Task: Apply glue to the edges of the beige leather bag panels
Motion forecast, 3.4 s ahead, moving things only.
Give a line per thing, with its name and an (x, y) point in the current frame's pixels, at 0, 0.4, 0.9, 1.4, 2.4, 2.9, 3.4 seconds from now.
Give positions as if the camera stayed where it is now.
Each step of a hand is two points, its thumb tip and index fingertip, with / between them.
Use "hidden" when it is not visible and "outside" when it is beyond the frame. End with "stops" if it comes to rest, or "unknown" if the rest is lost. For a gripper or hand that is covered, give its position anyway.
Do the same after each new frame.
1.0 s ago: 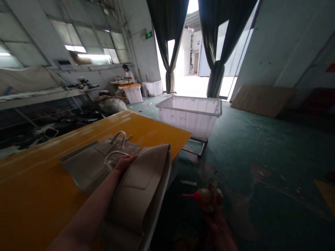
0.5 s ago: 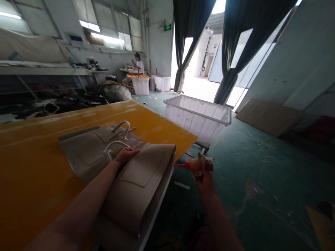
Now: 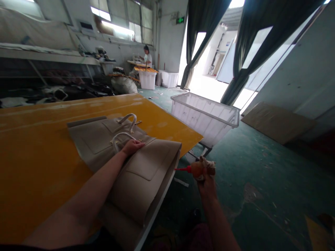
beige leather bag panels with handles: (143, 181) (144, 184) (145, 182) (146, 180) (139, 175) (135, 168) (131, 161)
glue bottle with red nozzle: (199, 169) (196, 179) (191, 194) (183, 215) (199, 231) (230, 231) (218, 208)
right hand: (204, 167)/(207, 162) (201, 176)/(204, 171) (196, 191)/(196, 182) (190, 211)/(193, 198) (208, 231)/(208, 214) (244, 235)/(235, 221) (228, 205)/(224, 202)

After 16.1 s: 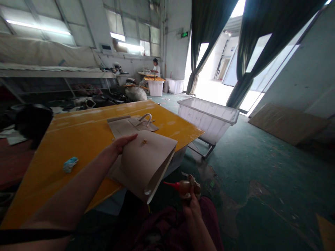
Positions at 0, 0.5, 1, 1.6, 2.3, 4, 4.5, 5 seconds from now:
beige leather bag panels with handles: (146, 162) (146, 135) (139, 157) (139, 158) stops
glue bottle with red nozzle: (186, 188) (198, 187) (191, 175) (185, 164) (185, 166) (188, 179) hidden hidden
left hand: (139, 135)/(140, 138) (137, 105)/(138, 105) (126, 153)/(126, 154) (124, 155)/(125, 156) (125, 155)/(125, 157) stops
right hand: (190, 184)/(191, 180) (197, 207)/(204, 197) unknown

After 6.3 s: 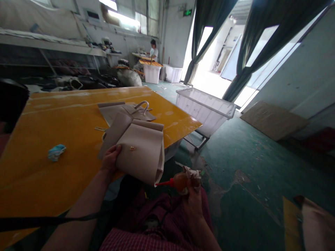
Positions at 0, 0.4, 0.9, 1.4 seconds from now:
glue bottle with red nozzle: (182, 181) (186, 175) (189, 168) (185, 161)
right hand: (188, 178)/(191, 172) (191, 174)/(196, 168) (194, 167)/(196, 162) (190, 159)/(193, 157)

